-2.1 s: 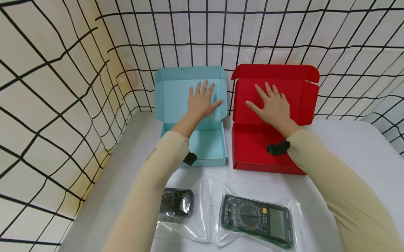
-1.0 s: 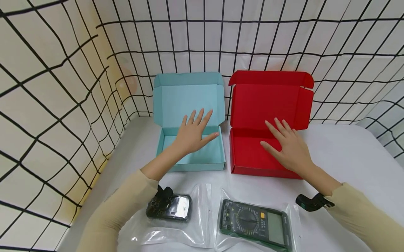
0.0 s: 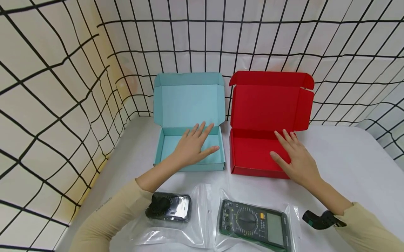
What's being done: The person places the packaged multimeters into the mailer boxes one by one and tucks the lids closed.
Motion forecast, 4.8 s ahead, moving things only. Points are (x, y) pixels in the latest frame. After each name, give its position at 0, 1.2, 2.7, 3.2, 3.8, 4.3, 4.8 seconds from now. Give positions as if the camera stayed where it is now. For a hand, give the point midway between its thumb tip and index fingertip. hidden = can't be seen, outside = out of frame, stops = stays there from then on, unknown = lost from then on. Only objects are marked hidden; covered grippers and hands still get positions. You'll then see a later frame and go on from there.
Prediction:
right hand: (275, 143) (302, 140) (302, 149) stops

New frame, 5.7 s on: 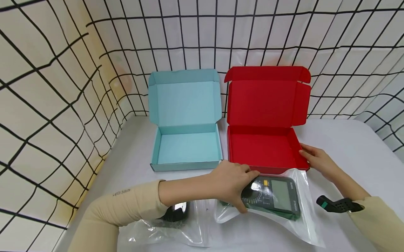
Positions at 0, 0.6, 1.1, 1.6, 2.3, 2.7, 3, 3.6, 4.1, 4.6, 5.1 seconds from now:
large green multimeter in plastic bag: (263, 193) (260, 172) (260, 155) (258, 140) (261, 142) (263, 143) (262, 145) (259, 149) stops
left hand: (256, 193) (254, 172) (256, 155) (256, 141) (261, 142) (262, 144) (262, 146) (259, 149) (261, 141) (250, 114) (241, 109)

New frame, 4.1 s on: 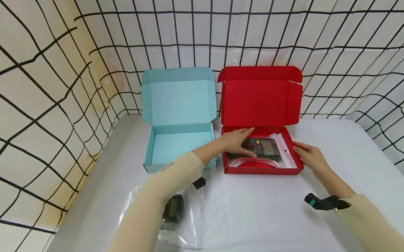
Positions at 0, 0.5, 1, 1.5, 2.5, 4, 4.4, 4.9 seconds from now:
left hand: (256, 141) (246, 114) (236, 108) (221, 112) (206, 150) (180, 204) (182, 204) (189, 195)
right hand: (296, 142) (283, 124) (272, 123) (251, 123) (219, 138) (217, 140) stops

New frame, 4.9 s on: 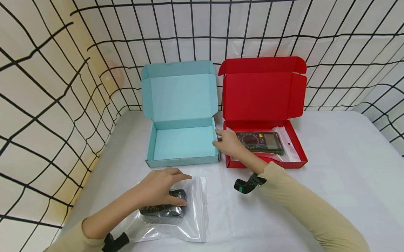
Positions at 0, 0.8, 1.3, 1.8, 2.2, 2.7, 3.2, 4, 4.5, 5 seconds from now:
red cardboard mailer box: (263, 123) (263, 123) (263, 123) (263, 123) (263, 123) (263, 123) (263, 123) (263, 123) (270, 135) (268, 142)
left hand: (191, 190) (198, 155) (212, 126) (226, 110) (230, 106) (230, 106) (230, 107) (224, 103) (230, 111) (233, 127)
right hand: (217, 135) (223, 129) (252, 116) (282, 104) (307, 98) (309, 96) (310, 99) (316, 110) (316, 117) (312, 133)

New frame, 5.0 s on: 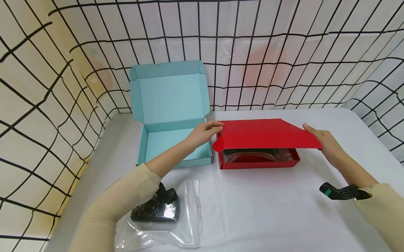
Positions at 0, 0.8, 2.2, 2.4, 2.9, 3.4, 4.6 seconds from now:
left hand: (226, 127) (227, 142) (230, 165) (231, 167) (229, 167) (228, 166) (229, 170)
right hand: (304, 131) (300, 147) (302, 159) (302, 161) stops

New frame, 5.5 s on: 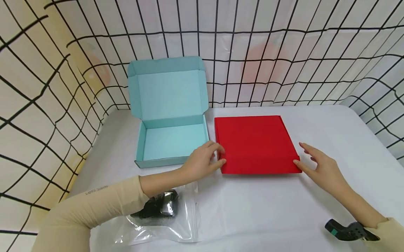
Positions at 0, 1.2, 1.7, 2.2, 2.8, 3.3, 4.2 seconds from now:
left hand: (227, 159) (225, 139) stops
right hand: (298, 154) (293, 156) (292, 156) (292, 158) (291, 156) (292, 156) (289, 141)

